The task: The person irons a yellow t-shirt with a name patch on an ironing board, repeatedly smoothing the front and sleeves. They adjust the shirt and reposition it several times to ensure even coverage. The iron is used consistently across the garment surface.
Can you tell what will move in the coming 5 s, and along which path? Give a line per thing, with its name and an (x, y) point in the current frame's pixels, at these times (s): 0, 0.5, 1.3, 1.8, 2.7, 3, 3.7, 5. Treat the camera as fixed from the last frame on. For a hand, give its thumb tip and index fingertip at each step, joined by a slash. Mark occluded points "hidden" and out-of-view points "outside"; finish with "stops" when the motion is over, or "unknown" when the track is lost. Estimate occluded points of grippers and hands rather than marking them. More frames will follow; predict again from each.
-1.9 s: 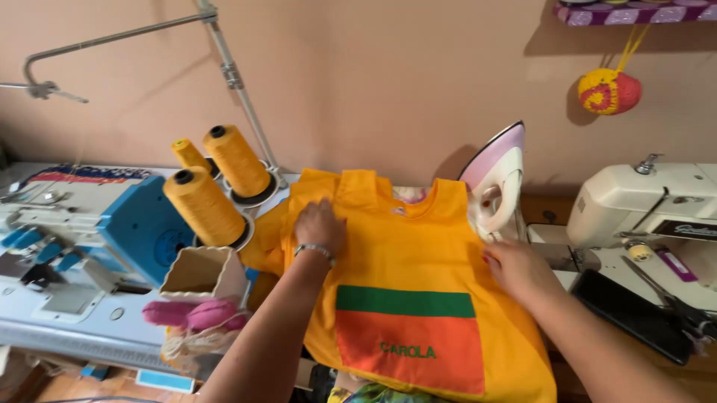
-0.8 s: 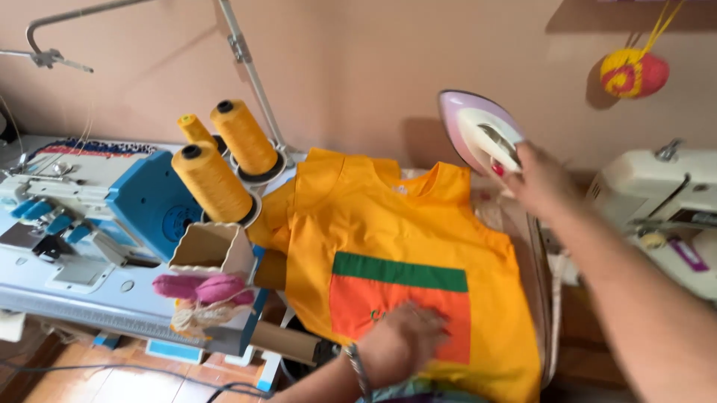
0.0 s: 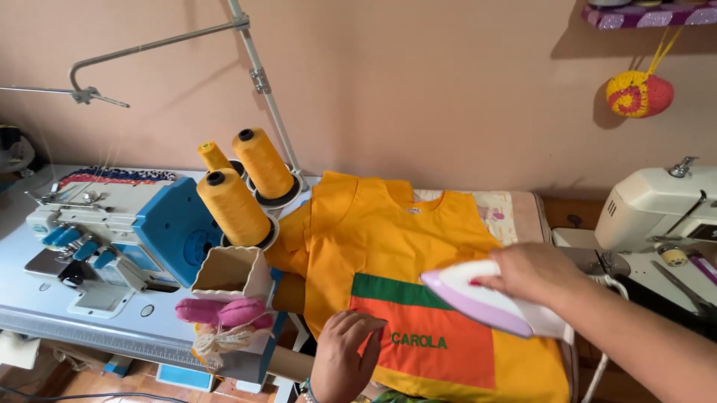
yellow shirt with CAROLA patch: (412, 282) (412, 282) (435, 284) (452, 225) (430, 242) (437, 245) stops
white and lilac iron: (495, 298) (488, 232) (651, 355) (581, 317) (478, 262) (487, 278) (478, 280) (443, 247)
left hand: (381, 328)/(387, 324) (420, 347)/(426, 344) (459, 209)/(433, 196) (490, 134)/(476, 120) (354, 238)/(343, 238) (347, 237)/(341, 241) (345, 238)/(336, 248) (349, 240)/(343, 246)
right hand: (474, 281)/(502, 271) (466, 207)/(497, 213) (675, 367)/(697, 340) unknown

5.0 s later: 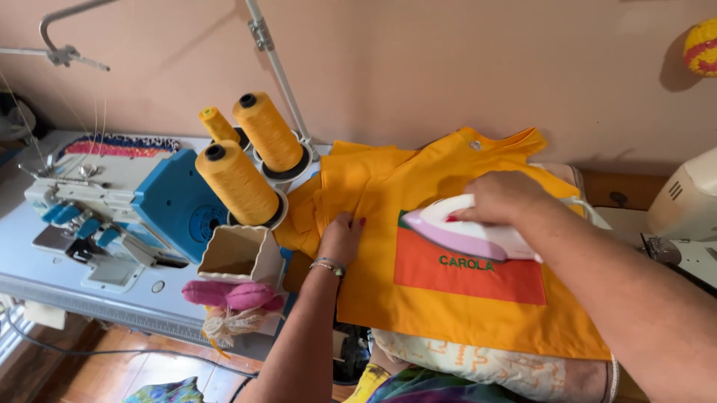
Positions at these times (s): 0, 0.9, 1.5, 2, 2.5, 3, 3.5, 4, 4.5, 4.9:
yellow shirt with CAROLA patch: (462, 231) (466, 231) (464, 228) (462, 230) (461, 229) (461, 231) (463, 229) (477, 225) (435, 311) (437, 318)
white and lilac iron: (470, 232) (470, 220) (471, 262) (466, 284) (517, 283) (504, 238) (490, 237) (576, 358) (566, 152) (558, 158)
left hand: (364, 220)/(358, 226) (363, 221)/(356, 226) (364, 220)/(356, 227) (363, 221)/(356, 226) (363, 221)/(356, 227) (363, 221)/(356, 229) (364, 221)/(356, 227) (398, 186)/(373, 180) (280, 298)/(282, 268) (298, 292)/(307, 259)
right hand: (452, 217)/(470, 207) (451, 207)/(470, 200) (454, 247)/(479, 234) (450, 269)/(468, 257) (508, 278)/(525, 267) (487, 230)/(510, 218) (471, 223)/(491, 213) (566, 331)/(586, 321) (580, 161)/(591, 164) (576, 217)/(588, 218)

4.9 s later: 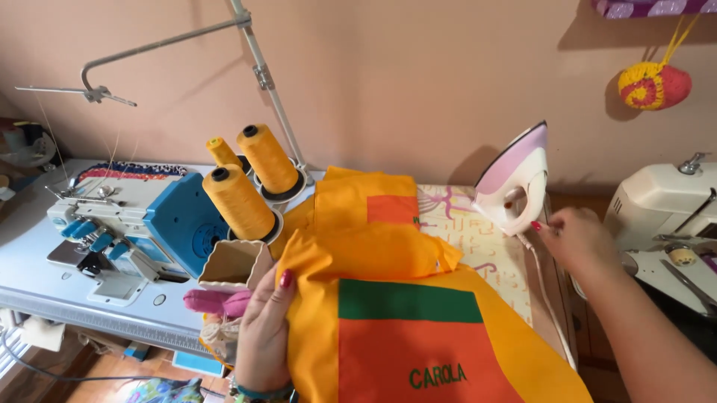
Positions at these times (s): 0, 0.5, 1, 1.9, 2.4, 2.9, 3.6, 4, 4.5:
yellow shirt with CAROLA patch: (406, 302) (389, 295) (393, 276) (400, 262) (392, 276) (400, 265) (402, 260) stops
purple lighter: (710, 260) (710, 260) (710, 260) (710, 260) hidden hidden (431, 280) (429, 285) (425, 279)
left hand: (287, 277)/(296, 252) (251, 274)/(256, 238) (275, 318)/(272, 316) (358, 301)/(345, 267) (367, 268)/(352, 260) (375, 253)/(379, 242) (382, 249)/(393, 229) (390, 250)/(406, 223) (392, 249)/(405, 226)
right hand: (539, 225)/(551, 227) (481, 254)/(468, 230) (465, 188)/(463, 186) (498, 270)/(495, 253) (679, 257)/(679, 257) (582, 309)/(566, 297) (433, 274)/(419, 271) (433, 276)/(431, 282) (429, 272)/(428, 280)

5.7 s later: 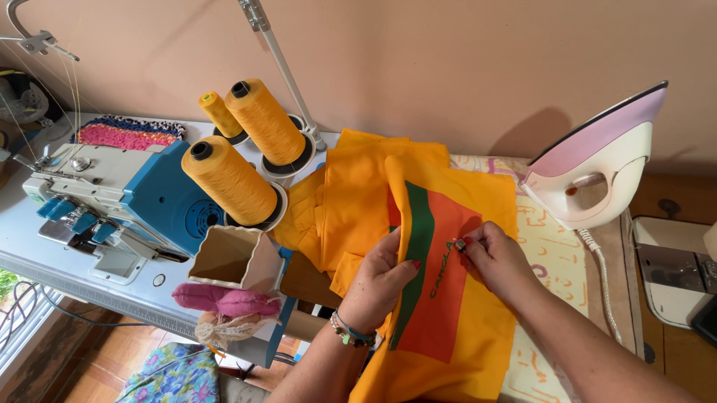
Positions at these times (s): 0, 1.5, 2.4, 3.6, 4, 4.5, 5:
purple lighter: (463, 247) (459, 272) (460, 265) (458, 252) (459, 255) (455, 252) (453, 272)
left hand: (428, 262)/(431, 219) (424, 263)/(427, 221) (425, 261)/(427, 220) (404, 256)/(408, 213) (405, 255)/(409, 213) (410, 258)/(412, 213) (428, 262)/(428, 214)
right hand: (467, 244)/(465, 246) (465, 270)/(458, 270) (459, 266)/(460, 259) (444, 263)/(460, 249) (446, 265)/(462, 252) (458, 260)/(464, 249) (467, 272)/(452, 262)

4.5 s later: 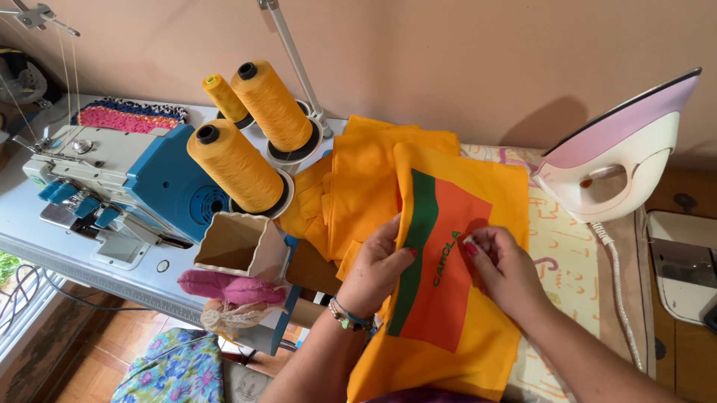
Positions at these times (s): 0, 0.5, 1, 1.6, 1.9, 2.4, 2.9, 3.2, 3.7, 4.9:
purple lighter: (472, 244) (468, 264) (461, 261) (463, 263) (461, 262) (471, 259) (468, 262) (469, 262) (469, 262) (462, 264)
left hand: (422, 249)/(424, 204) (440, 254)/(440, 205) (443, 256)/(443, 207) (443, 256)/(442, 205) (445, 256)/(443, 204) (441, 255)/(439, 201) (441, 255)/(440, 200) (432, 255)/(432, 201) (436, 252)/(435, 199) (437, 256)/(437, 204)
right hand: (468, 252)/(474, 241) (477, 264)/(461, 254) (470, 261)/(466, 258) (474, 261)/(460, 255) (471, 258)/(465, 258) (479, 265)/(473, 250) (480, 267)/(470, 253) (479, 269)/(471, 253) (477, 266)/(461, 251) (473, 265)/(464, 260)

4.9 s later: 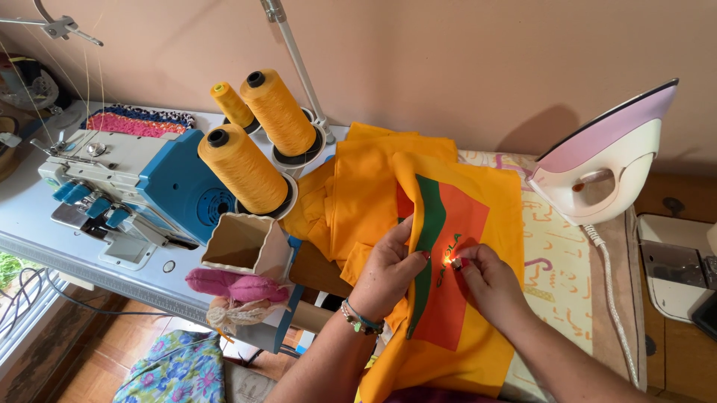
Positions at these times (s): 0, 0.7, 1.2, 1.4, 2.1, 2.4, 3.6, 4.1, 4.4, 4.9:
yellow shirt with CAROLA patch: (445, 269) (446, 269) (447, 270) (442, 268) (427, 265) (426, 263) (415, 390) outside outside outside
purple lighter: (458, 264) (458, 263) (461, 259) (476, 264) (548, 259) (672, 285) hidden hidden hidden hidden
left hand: (433, 253)/(433, 204) (436, 255)/(435, 205) (433, 256)/(433, 205) (422, 250)/(425, 203) (381, 249)/(385, 232) (371, 269)/(367, 262) (222, 390)/(217, 371) outside outside outside
right hand: (469, 264)/(460, 260) (465, 264)/(460, 265) (469, 259)/(463, 261) (462, 265)/(464, 253) (535, 264)/(540, 245) (647, 291)/(651, 264) unknown

